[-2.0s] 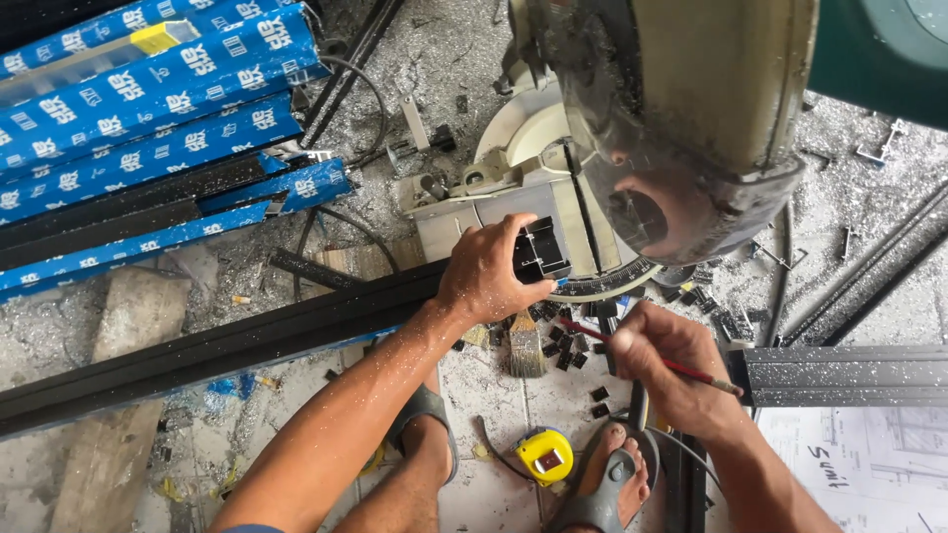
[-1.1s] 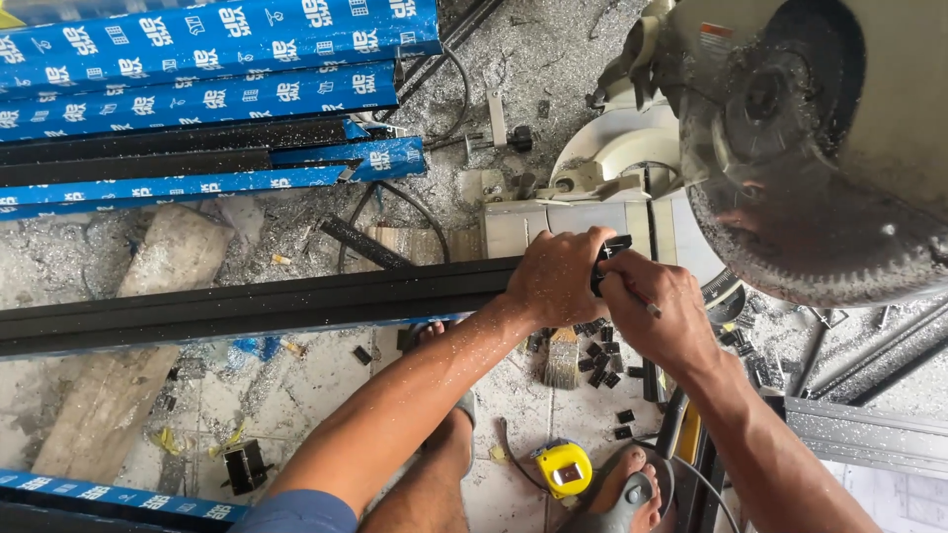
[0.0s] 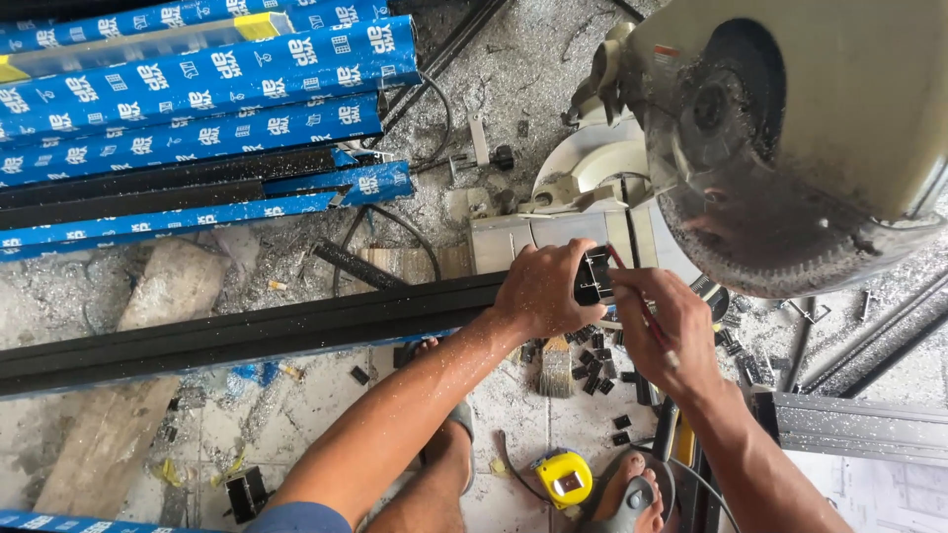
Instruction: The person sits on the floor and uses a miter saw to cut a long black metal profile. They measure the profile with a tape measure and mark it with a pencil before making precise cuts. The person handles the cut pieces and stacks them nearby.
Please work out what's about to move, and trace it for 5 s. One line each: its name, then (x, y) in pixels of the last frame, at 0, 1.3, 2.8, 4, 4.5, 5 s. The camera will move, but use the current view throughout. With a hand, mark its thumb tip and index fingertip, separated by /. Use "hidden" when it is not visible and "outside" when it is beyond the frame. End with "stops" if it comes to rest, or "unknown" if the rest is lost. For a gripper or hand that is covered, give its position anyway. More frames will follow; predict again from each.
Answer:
long black metal profile: (296, 327) (329, 275) (301, 274) stops
red pencil: (643, 306) (517, 428) stops
small black profile offcut: (595, 275) (596, 438) stops
Makita miter saw head with teal handle: (785, 141) (785, 141) (784, 210) stops
left hand: (598, 303)/(591, 246) (467, 285)/(459, 217) (476, 280)/(457, 227) (456, 283)/(444, 227) (442, 284)/(429, 224) (445, 284)/(430, 230)
right hand: (620, 295)/(603, 280) outside (882, 322)/outside (883, 324)/outside stops

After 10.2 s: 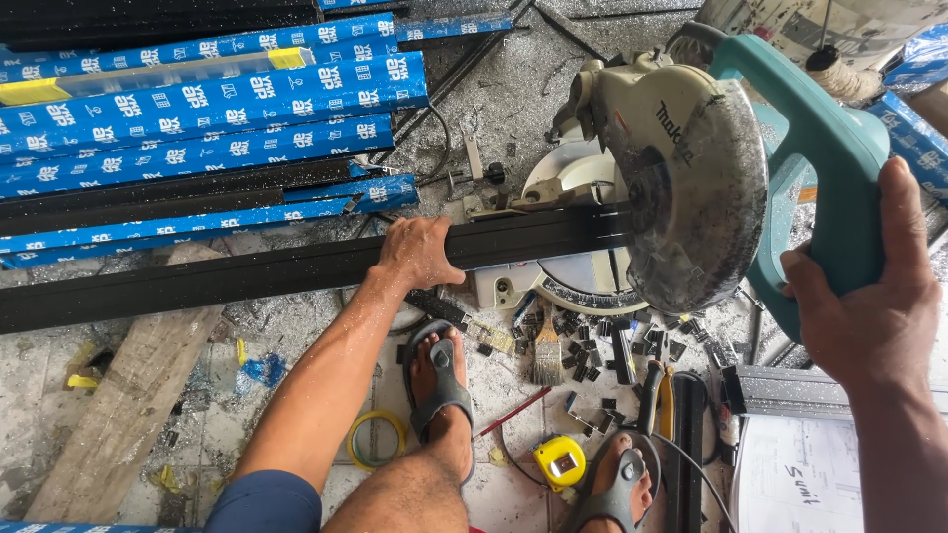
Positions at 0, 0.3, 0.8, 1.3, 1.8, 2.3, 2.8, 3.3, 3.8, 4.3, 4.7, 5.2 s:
left hand: (459, 274)/(445, 230) (460, 273)/(446, 231) (463, 274)/(453, 226) (467, 273)/(458, 223) (470, 273)/(456, 218) (475, 273)/(459, 211) (477, 273)/(461, 215) (466, 272)/(451, 221) (450, 275)/(437, 221) stops

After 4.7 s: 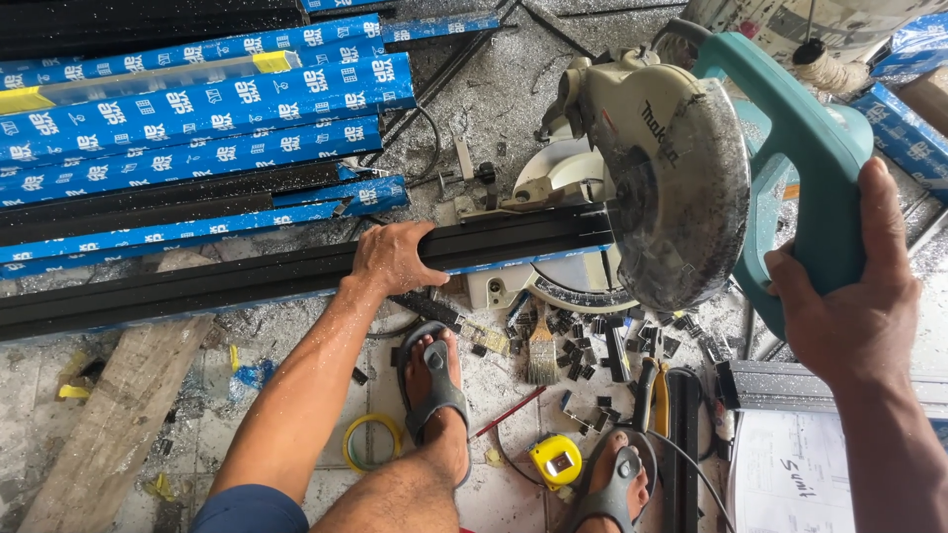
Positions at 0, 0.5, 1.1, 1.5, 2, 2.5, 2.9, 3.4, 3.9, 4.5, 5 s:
long black metal profile: (307, 271) (306, 272) (307, 272) (307, 272) (309, 271) (313, 271) (316, 271) (320, 269) (323, 269) stops
left hand: (447, 278)/(431, 221) (445, 278)/(430, 222) (446, 277)/(431, 224) (446, 277)/(432, 224) (449, 276)/(433, 223) (453, 276)/(438, 224) (456, 275)/(442, 226) (460, 275)/(445, 225) (465, 275)/(444, 220) (472, 273)/(449, 209) (476, 272)/(454, 208)

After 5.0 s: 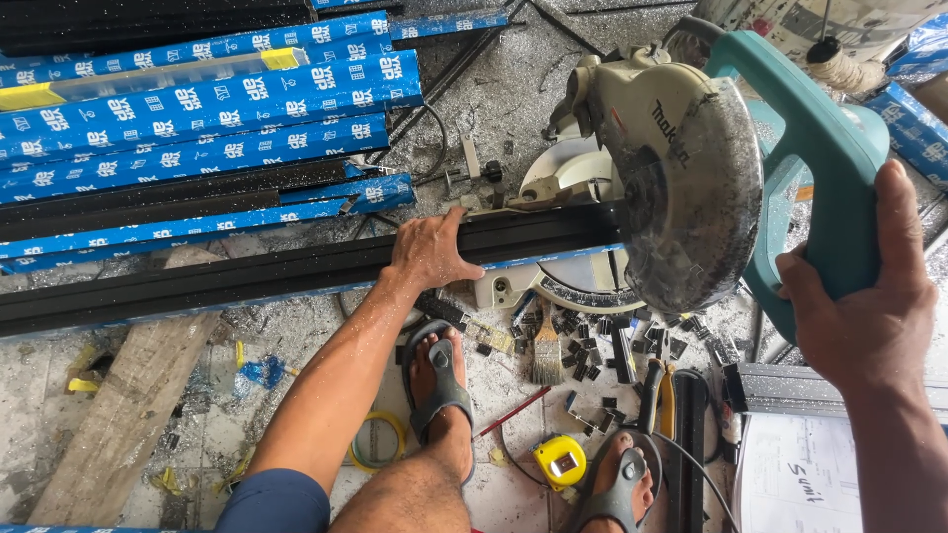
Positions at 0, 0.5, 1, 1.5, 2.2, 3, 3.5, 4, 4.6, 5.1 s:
long black metal profile: (336, 266) (337, 267) (305, 315) (329, 316) (333, 309) (339, 300) (343, 301) (350, 301) (341, 301) (316, 308)
small black profile offcut: (588, 410) (588, 410) (588, 410) (588, 410) (588, 410) (552, 303) (548, 303) (546, 304) (548, 302) (598, 335)
Makita miter saw head with teal handle: (723, 178) (729, 170) (741, 136) (728, 141) stops
left hand: (482, 270)/(461, 205) (483, 272)/(463, 204) (421, 332)/(403, 277) (456, 340)/(444, 272) (535, 337)/(541, 265) (556, 321)/(554, 244) (556, 320)/(554, 252) (560, 321)/(554, 252) (557, 320)/(556, 250) (465, 344)/(465, 265)
right hand: (794, 260)/(896, 165) (798, 253)/(903, 153) (913, 91)/(890, 166) (790, 311)/(890, 270) (596, 422)/(581, 363) (569, 319)/(558, 241) (602, 333)/(598, 269) (597, 361)/(609, 287) (581, 323)/(585, 246) (598, 346)/(622, 278)

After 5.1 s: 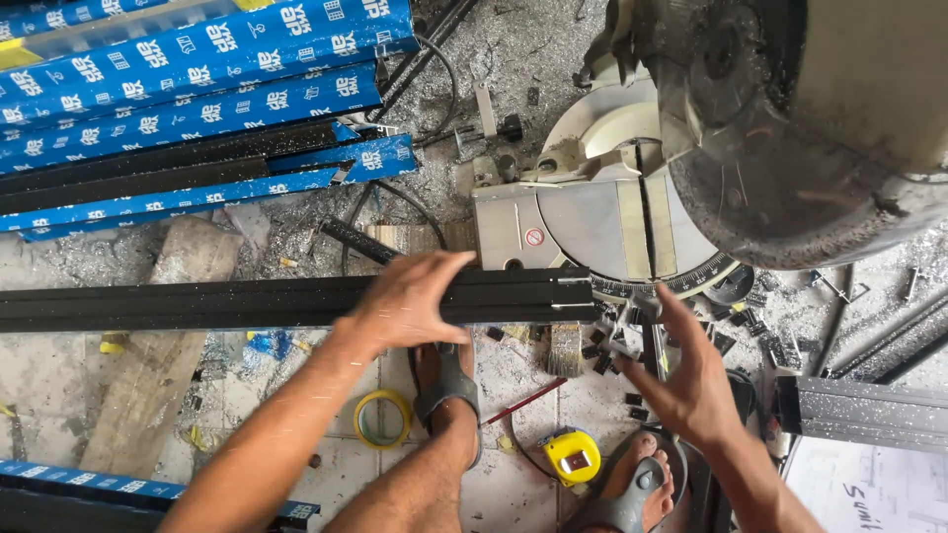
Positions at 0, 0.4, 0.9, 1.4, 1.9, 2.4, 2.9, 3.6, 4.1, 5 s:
long black metal profile: (296, 302) (323, 283) (332, 248) (325, 246) (327, 244) (324, 245) stops
small black profile offcut: (624, 335) (596, 402) stops
Makita miter saw head with teal handle: (800, 111) (800, 111) (867, 43) (850, 150) (821, 163) (822, 168) (825, 169) (824, 174) (821, 177) (805, 189)
left hand: (465, 342)/(469, 250) (447, 305)/(429, 239) (506, 262)/(473, 181) (504, 255)/(472, 180) (501, 253)/(475, 181) (500, 254)/(475, 180) (498, 253)/(475, 180) (501, 254)/(476, 179) (501, 256)/(476, 181) (502, 256)/(476, 173)
right hand: (617, 360)/(654, 281) (811, 360)/(935, 393) outside outside outside (941, 277)/outside (941, 281)/outside (940, 279)/outside (928, 291)/outside (912, 307)/outside

